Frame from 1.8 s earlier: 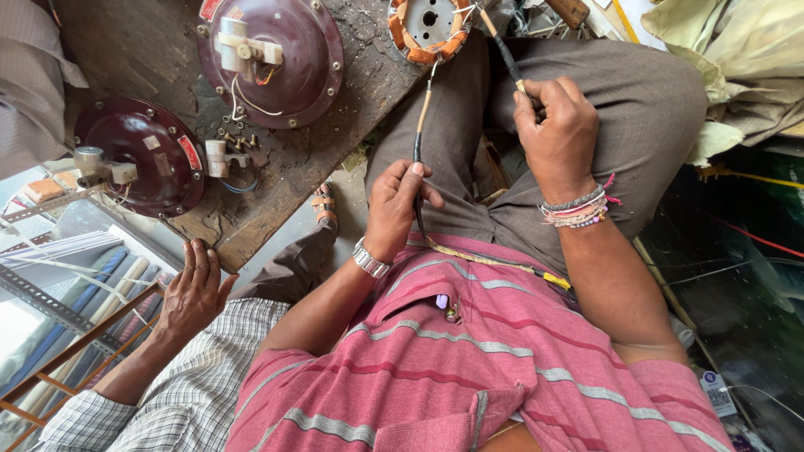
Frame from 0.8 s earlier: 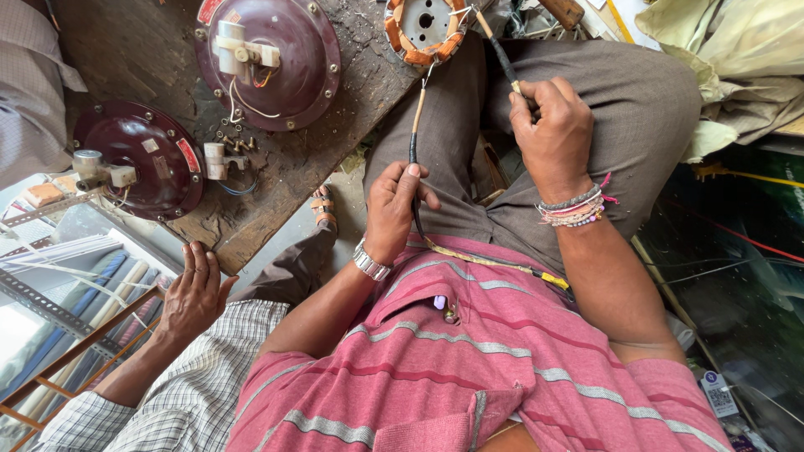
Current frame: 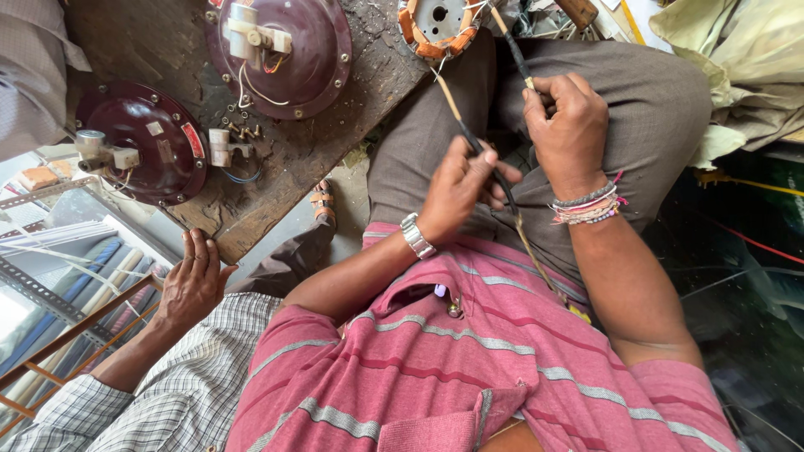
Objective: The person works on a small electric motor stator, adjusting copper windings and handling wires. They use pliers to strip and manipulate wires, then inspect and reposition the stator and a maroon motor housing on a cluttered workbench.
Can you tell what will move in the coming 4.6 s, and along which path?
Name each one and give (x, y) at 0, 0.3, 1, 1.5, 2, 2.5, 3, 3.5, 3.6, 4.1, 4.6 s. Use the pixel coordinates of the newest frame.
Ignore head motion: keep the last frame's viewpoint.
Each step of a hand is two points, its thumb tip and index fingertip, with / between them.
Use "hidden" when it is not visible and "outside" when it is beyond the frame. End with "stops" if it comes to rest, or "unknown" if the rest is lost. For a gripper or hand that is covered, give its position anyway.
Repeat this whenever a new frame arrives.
black and tan test probe: (470, 136) (471, 136) (464, 134) (461, 133) (465, 132) (466, 132) (465, 132) (464, 131) (463, 131) (469, 128) (488, 103)
black and tan test probe: (521, 64) (522, 65) (518, 67) (517, 67) (509, 85) (508, 85) (508, 85) (517, 71) stops
left hand: (489, 153)/(489, 156) (490, 153)/(489, 156) (484, 151)/(485, 154) (483, 151)/(484, 154) (488, 150)/(488, 154) (488, 148)/(486, 154) (487, 148)/(486, 153) (486, 149)/(486, 153) (486, 149)/(486, 153) (492, 149)/(491, 151) (502, 118)/(501, 128)
right hand: (528, 90)/(537, 90) (528, 90)/(536, 89) (525, 92)/(533, 92) (522, 92)/(531, 91) (519, 111)/(527, 107) (516, 110)/(525, 107) (517, 111)/(525, 106) (523, 99)/(531, 94) stops

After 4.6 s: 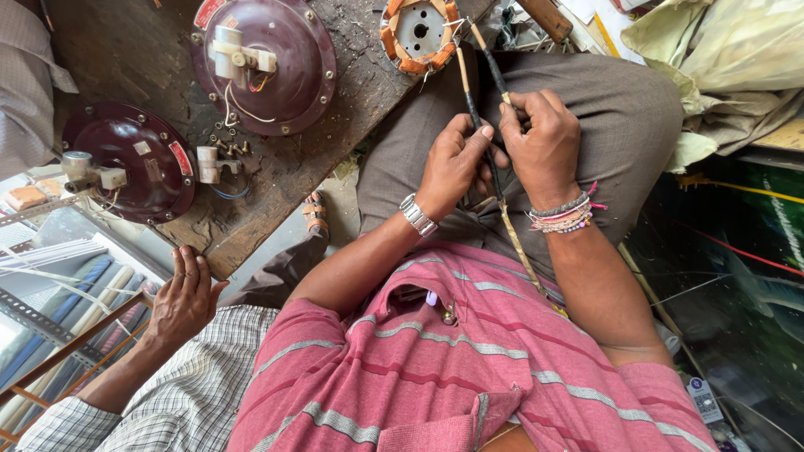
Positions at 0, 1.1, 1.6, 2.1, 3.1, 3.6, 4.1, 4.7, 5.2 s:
black and tan test probe: (474, 113) (467, 113) (469, 116) (448, 145) (454, 141) (454, 142) (452, 140) (457, 142) (461, 141)
black and tan test probe: (499, 80) (498, 81) (498, 82) (486, 100) (495, 91) (498, 82) stops
left hand: (488, 128)/(487, 137) (483, 131)/(483, 140) (483, 135)/(483, 143) (468, 162)/(471, 167) (476, 158)/(477, 164) (474, 158)/(476, 164) (473, 157)/(475, 163) (477, 160)/(479, 166) (482, 163)/(484, 168)
right hand: (505, 105)/(514, 103) (506, 106)/(514, 104) (504, 108)/(513, 105) (496, 124)/(504, 120) (503, 118)/(511, 114) (504, 107)/(512, 104) stops

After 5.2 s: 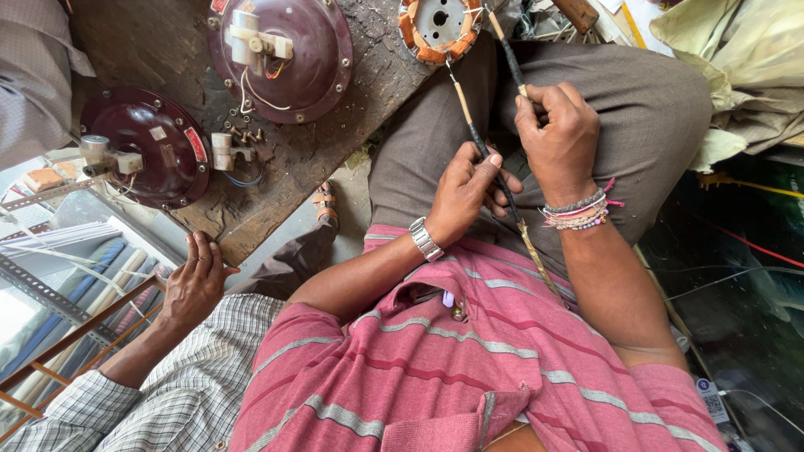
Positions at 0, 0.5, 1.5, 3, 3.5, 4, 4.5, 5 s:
black and tan test probe: (475, 133) (468, 133) (468, 127) (467, 124) (486, 114) (483, 101) stops
black and tan test probe: (516, 72) (514, 71) (512, 79) (505, 86) (517, 71) (515, 73) (514, 72) (513, 80)
left hand: (495, 156)/(497, 161) (488, 149)/(489, 155) (488, 146)/(489, 153) (488, 144)/(489, 150) (500, 137)/(505, 139) (494, 120)/(503, 119) stops
right hand: (521, 97)/(530, 95) (519, 98)/(529, 95) (519, 106)/(527, 102) (512, 111)/(521, 109) (522, 98)/(529, 95) (520, 98)/(528, 95) (521, 97)/(529, 96) (520, 104)/(525, 103)

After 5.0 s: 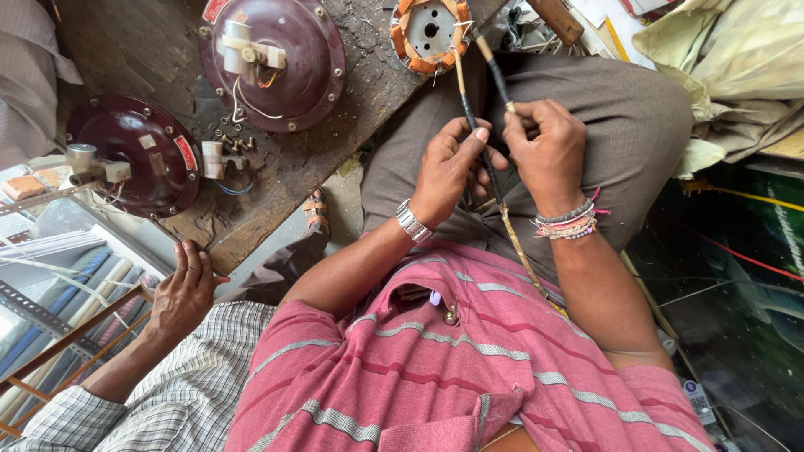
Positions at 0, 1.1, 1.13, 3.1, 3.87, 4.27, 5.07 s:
black and tan test probe: (469, 112) (465, 116) (465, 116) (558, 167) hidden hidden hidden
black and tan test probe: (502, 89) (500, 86) (500, 86) (566, 174) hidden hidden hidden
left hand: (481, 131)/(489, 129) (477, 132)/(485, 131) (477, 132)/(485, 131) (558, 205)/(561, 205) (553, 186)/(565, 181) (406, 92)/(397, 59) (436, 76)/(431, 68)

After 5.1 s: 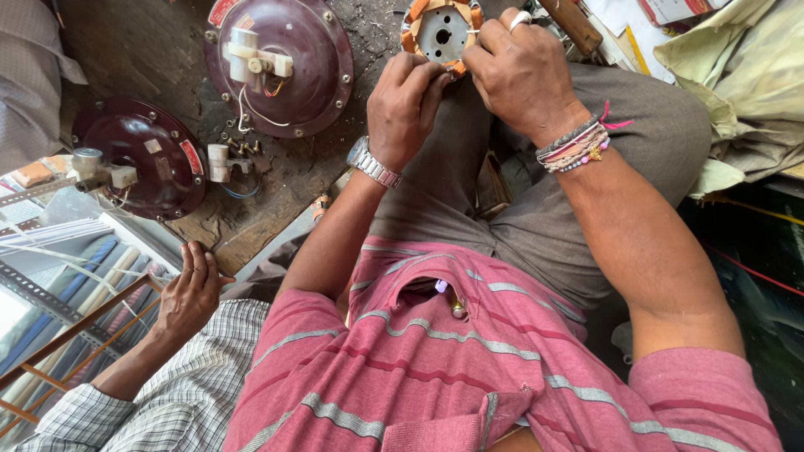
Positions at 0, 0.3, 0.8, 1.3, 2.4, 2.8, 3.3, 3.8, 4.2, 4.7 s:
motor stator with copper windings: (442, 35) (443, 35) (443, 37) (456, 25) (491, 29) (496, 28) (503, 27) (523, 29) (495, 17) (482, 14)
left hand: (446, 76)/(440, 68) (446, 75)/(432, 53) (460, 81)/outside (475, 68)/outside (481, 87)/outside (467, 66)/(458, 12) (467, 58)/outside (484, 62)/(475, 2) (464, 21)/outside (432, 13)/(437, 3)
right hand: (476, 57)/(481, 60) (478, 57)/(479, 54) (527, 24)/(535, 13) (519, 24)/outside (508, 31)/outside (507, 33)/outside (508, 34)/(504, 2) (512, 39)/(495, 15) (505, 37)/(483, 53) (510, 31)/(503, 53)

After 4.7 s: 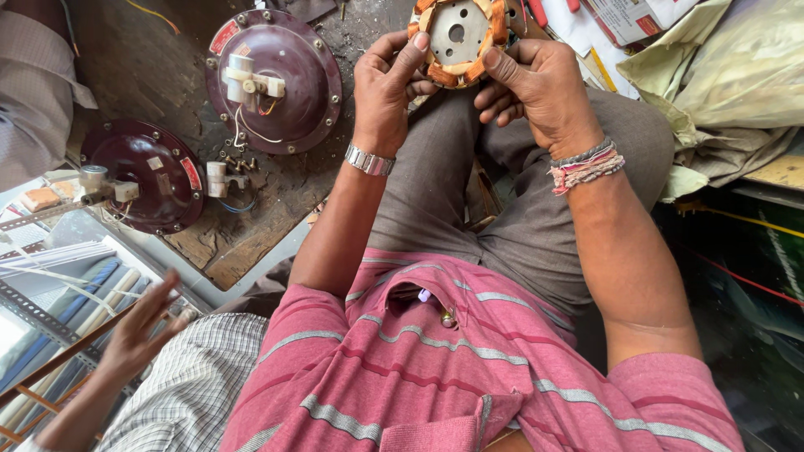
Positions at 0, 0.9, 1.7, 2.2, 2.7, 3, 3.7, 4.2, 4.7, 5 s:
motor stator with copper windings: (459, 36) (452, 38) (458, 41) (455, 40) (479, 33) (486, 33) (490, 44) (449, 37) (462, 46) (449, 45)
left hand: (419, 40)/(424, 31) (416, 39)/(417, 40) (409, 44)/(427, 47) (416, 54)/(428, 28) (448, 85)/(429, 39) (458, 88)/(440, 43) (472, 94)/(449, 52) (445, 66)/(420, 33) (468, 81)/(438, 43) (451, 69)/(423, 36)
right hand: (491, 54)/(486, 75) (495, 51)/(483, 83) (493, 53)/(492, 76) (498, 56)/(498, 54) (513, 37)/(501, 19) (489, 50)/(493, 24) (485, 50)/(489, 25) (484, 40)/(472, 56) (479, 47)/(475, 61) (490, 29)/(476, 49)

